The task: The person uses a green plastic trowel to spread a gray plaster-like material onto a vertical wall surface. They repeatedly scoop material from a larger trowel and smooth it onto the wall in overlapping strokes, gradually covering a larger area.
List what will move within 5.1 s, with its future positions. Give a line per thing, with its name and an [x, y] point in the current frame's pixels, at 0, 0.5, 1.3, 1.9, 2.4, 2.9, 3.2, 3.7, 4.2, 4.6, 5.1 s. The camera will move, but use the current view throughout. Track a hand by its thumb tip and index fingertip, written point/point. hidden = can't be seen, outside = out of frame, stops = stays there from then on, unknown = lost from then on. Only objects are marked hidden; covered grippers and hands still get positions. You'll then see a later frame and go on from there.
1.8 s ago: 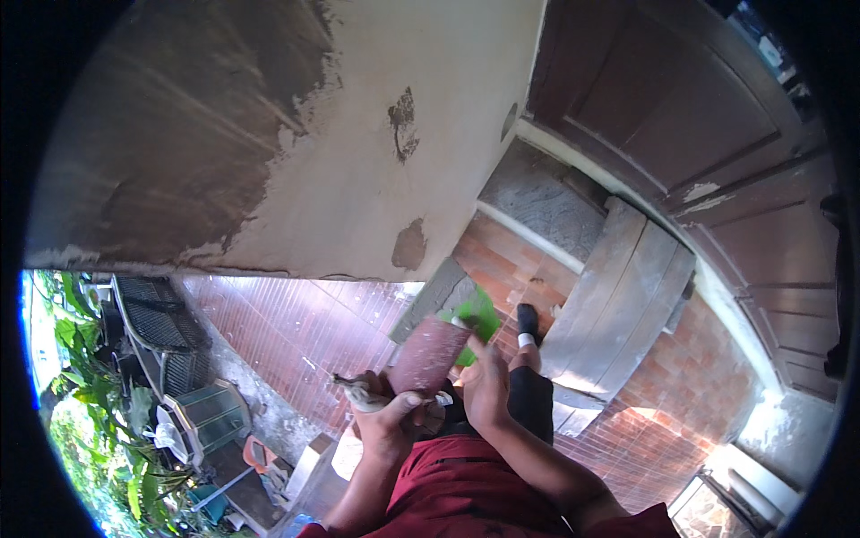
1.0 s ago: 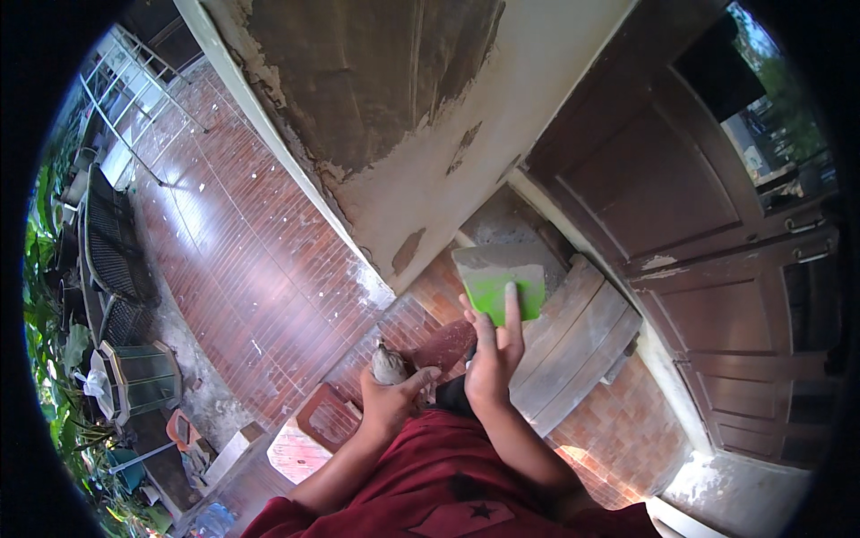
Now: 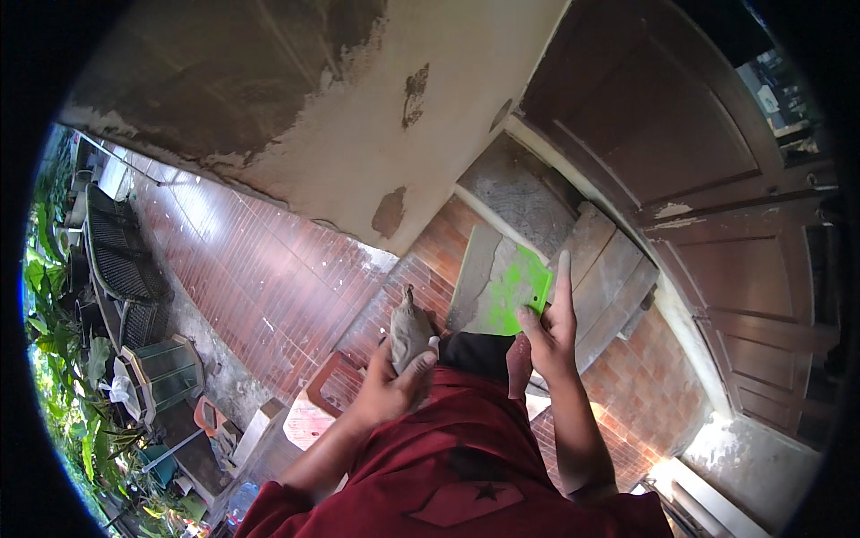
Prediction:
green plastic trowel: [499, 284] [548, 268] [595, 242] [603, 246] [602, 250] [603, 256] [607, 262] [603, 257] [580, 166] [541, 152] [438, 174]
gray piping bag of plaster: [410, 334] [465, 323] [566, 342] [543, 352] [523, 334] [516, 309] [539, 285] [542, 311] [562, 299] [438, 334] [313, 344]
reddish-brown sandpaper sheet: [519, 366] [606, 337] [661, 291] [669, 297] [669, 301] [672, 305] [675, 309] [670, 311] [592, 269] [487, 286] [360, 316]
left hand: [432, 356]/[431, 344] [499, 347]/[487, 321] [599, 348]/[564, 339] [575, 358]/[531, 345] [554, 331]/[506, 318] [547, 306]/[494, 291] [570, 287]/[538, 278] [593, 331]/[524, 315] [616, 292]/[573, 261] [478, 308]/[456, 305] [346, 332]/[331, 329]
right hand: [525, 307]/[551, 259] [584, 276]/[567, 233] [631, 244]/[601, 197] [643, 244]/[607, 200] [641, 250]/[607, 206] [643, 255]/[605, 211] [645, 261]/[607, 214] [637, 255]/[607, 208] [605, 204]/[603, 189] [559, 181]/[553, 170] [449, 189]/[450, 181]

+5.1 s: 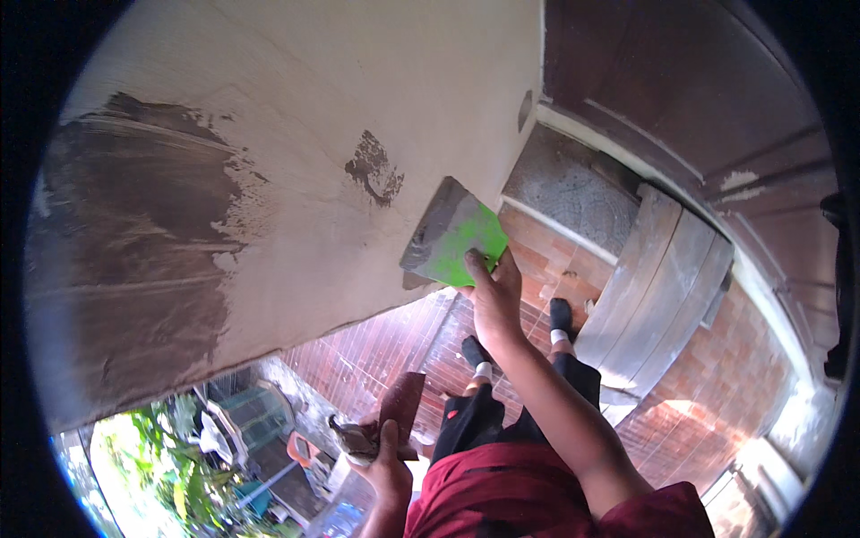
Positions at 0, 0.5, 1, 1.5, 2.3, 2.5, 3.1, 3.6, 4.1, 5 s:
green plastic trowel: [454, 237] [441, 213] [344, 204] [429, 219] [422, 217] [412, 180] [415, 242] [314, 156] [418, 224] [412, 228]
gray piping bag of plaster: [359, 440] [325, 423] [321, 423] [322, 421] [317, 419] [312, 419] [317, 420] [313, 425] [312, 426] [302, 431]
reddish-brown sandpaper sheet: [400, 406] [371, 405] [364, 410] [369, 401] [364, 398] [361, 397] [364, 398] [358, 406] [358, 404] [345, 409]
left hand: [387, 425]/[374, 422] [357, 417]/[346, 409] [353, 419]/[336, 405] [355, 416]/[343, 407] [350, 413]/[329, 400] [348, 414]/[327, 400] [351, 415]/[329, 398] [347, 419]/[320, 399] [343, 419]/[331, 410] [333, 424]/[309, 408]
right hand: [469, 253]/[471, 238] [438, 231]/[443, 216] [326, 258]/[338, 201] [420, 241]/[433, 209] [417, 248]/[426, 214] [396, 221]/[412, 181] [408, 269]/[421, 230] [299, 229]/[316, 163] [411, 247]/[427, 212] [404, 254]/[418, 217]

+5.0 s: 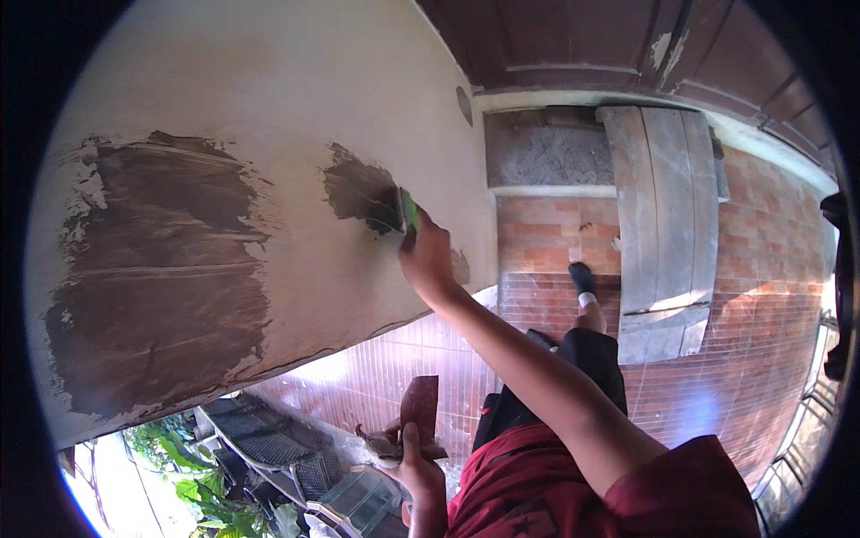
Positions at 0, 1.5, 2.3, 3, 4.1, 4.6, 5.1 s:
green plastic trowel: [406, 213] [361, 175] [326, 245] [370, 180] [418, 206] [361, 167] [233, 117]
reddish-brown sandpaper sheet: [419, 409] [417, 410] [419, 409] [412, 411] [404, 424] [405, 416] [406, 415]
left hand: [412, 428]/[384, 423] [407, 429]/[394, 427] [409, 427]/[396, 426] [404, 431]/[391, 428] [398, 443]/[374, 441] [397, 435]/[385, 433] [397, 435]/[385, 430]
right hand: [410, 237]/[407, 202] [374, 177]/[369, 159] [356, 270]/[331, 232] [377, 217]/[371, 174] [426, 212]/[430, 189] [362, 161]/[364, 143] [240, 100]/[240, 84]

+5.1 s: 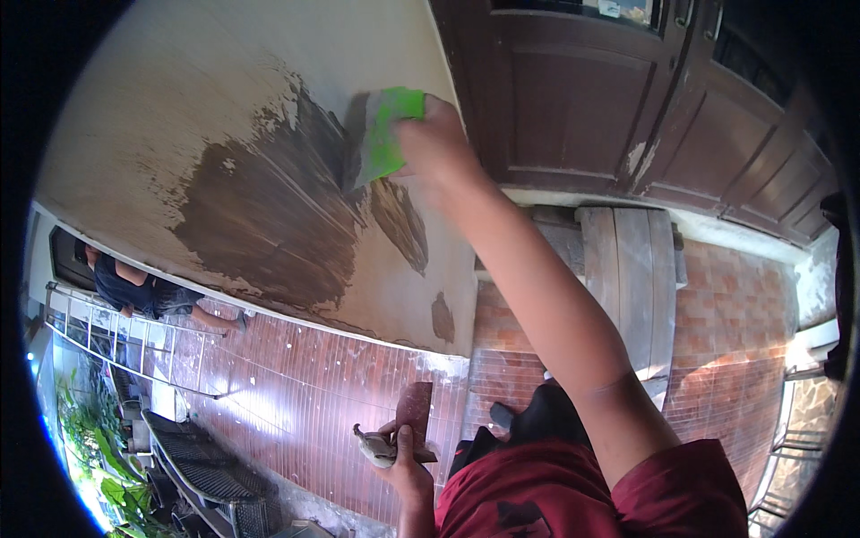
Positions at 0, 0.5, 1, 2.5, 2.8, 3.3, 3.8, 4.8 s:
green plastic trowel: [383, 134] [424, 143] [408, 182] [395, 242] [379, 201] [390, 205] [392, 218] [429, 237]
gray piping bag of plaster: [378, 448] [367, 456] [384, 448] [402, 437] [396, 449] [391, 456] [382, 463] [391, 449]
reddish-brown sandpaper sheet: [414, 412] [399, 420] [419, 413] [434, 406] [428, 416] [423, 425] [413, 431] [426, 426]
left hand: [404, 429]/[391, 426] [393, 436]/[380, 433] [410, 430]/[394, 427] [427, 419]/[409, 420] [421, 428]/[407, 429] [415, 439]/[400, 440] [406, 445]/[393, 448] [417, 439]/[403, 440]
right hand: [398, 127]/[392, 117] [428, 158]/[433, 129] [412, 220]/[410, 173] [421, 272]/[405, 231] [398, 250]/[381, 205] [411, 250]/[393, 209] [412, 266]/[394, 227] [440, 266]/[439, 236]

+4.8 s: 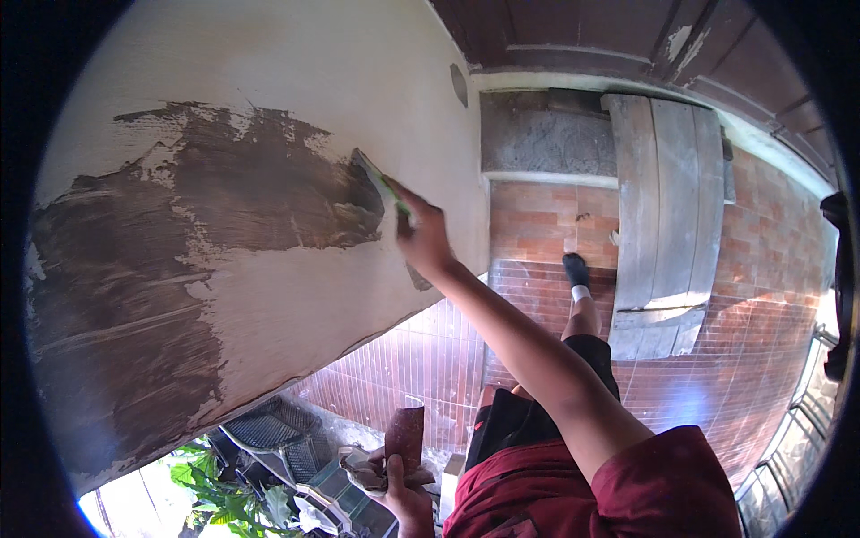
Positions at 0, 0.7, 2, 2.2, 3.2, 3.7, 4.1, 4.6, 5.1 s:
green plastic trowel: [379, 182] [378, 183] [358, 199] [373, 292] [335, 232] [325, 169] [361, 240] [354, 307] [315, 346]
gray piping bag of plaster: [365, 471] [369, 472] [369, 470] [373, 467] [370, 489] [369, 500] [368, 504] [376, 520] [380, 530]
reddish-brown sandpaper sheet: [404, 438] [405, 437] [407, 435] [412, 431] [403, 450] [402, 461] [398, 464] [410, 480] [411, 481]
left hand: [392, 459]/[380, 455] [394, 457]/[383, 455] [396, 455]/[380, 448] [399, 454]/[387, 450] [396, 472]/[380, 461] [390, 485]/[378, 476] [390, 486]/[378, 480] [396, 504]/[378, 494] [397, 514]/[387, 500]
right hand: [405, 218]/[392, 179] [397, 221]/[384, 181] [387, 245]/[359, 209] [409, 310]/[375, 287] [371, 277]/[335, 245] [365, 219]/[330, 176] [402, 271]/[364, 237] [401, 322]/[353, 305] [364, 367]/[305, 359]

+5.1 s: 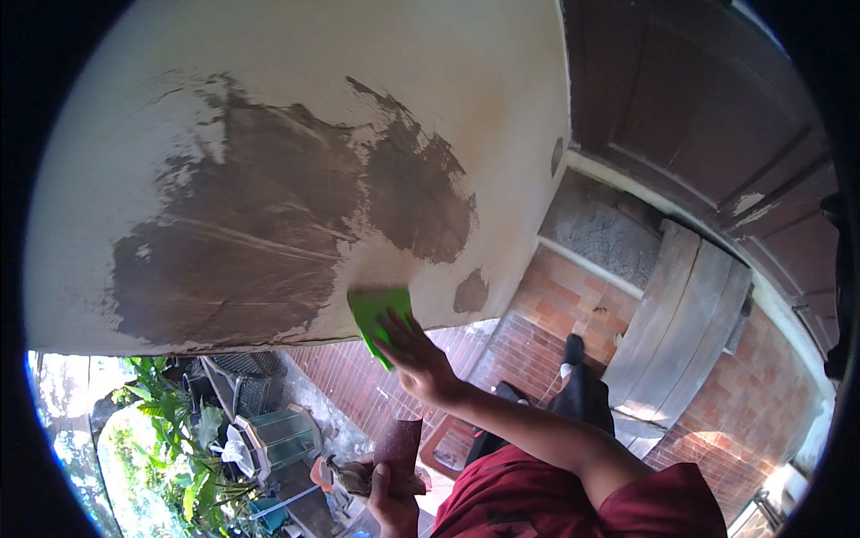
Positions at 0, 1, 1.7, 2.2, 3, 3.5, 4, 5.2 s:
green plastic trowel: [380, 319] [343, 387] [283, 389] [246, 350] [352, 325] [353, 180] [365, 159] [387, 240]
gray piping bag of plaster: [353, 479] [286, 443] [298, 455] [310, 456] [333, 464] [345, 474] [349, 469] [337, 497]
reddish-brown sandpaper sheet: [398, 449] [315, 422] [328, 430] [341, 430] [371, 435] [381, 440] [386, 436] [367, 475]
left hand: [377, 470]/[369, 457] [297, 435]/[297, 426] [310, 445]/[313, 440] [321, 444]/[321, 441] [351, 452]/[347, 441] [364, 460]/[356, 452] [368, 456]/[359, 443] [353, 489]/[354, 480]
right hand: [405, 351]/[375, 326] [374, 405]/[347, 394] [327, 408]/[281, 409] [293, 384]/[243, 383] [395, 348]/[356, 330] [373, 245]/[341, 203] [375, 235]/[350, 187] [412, 276]/[398, 256]

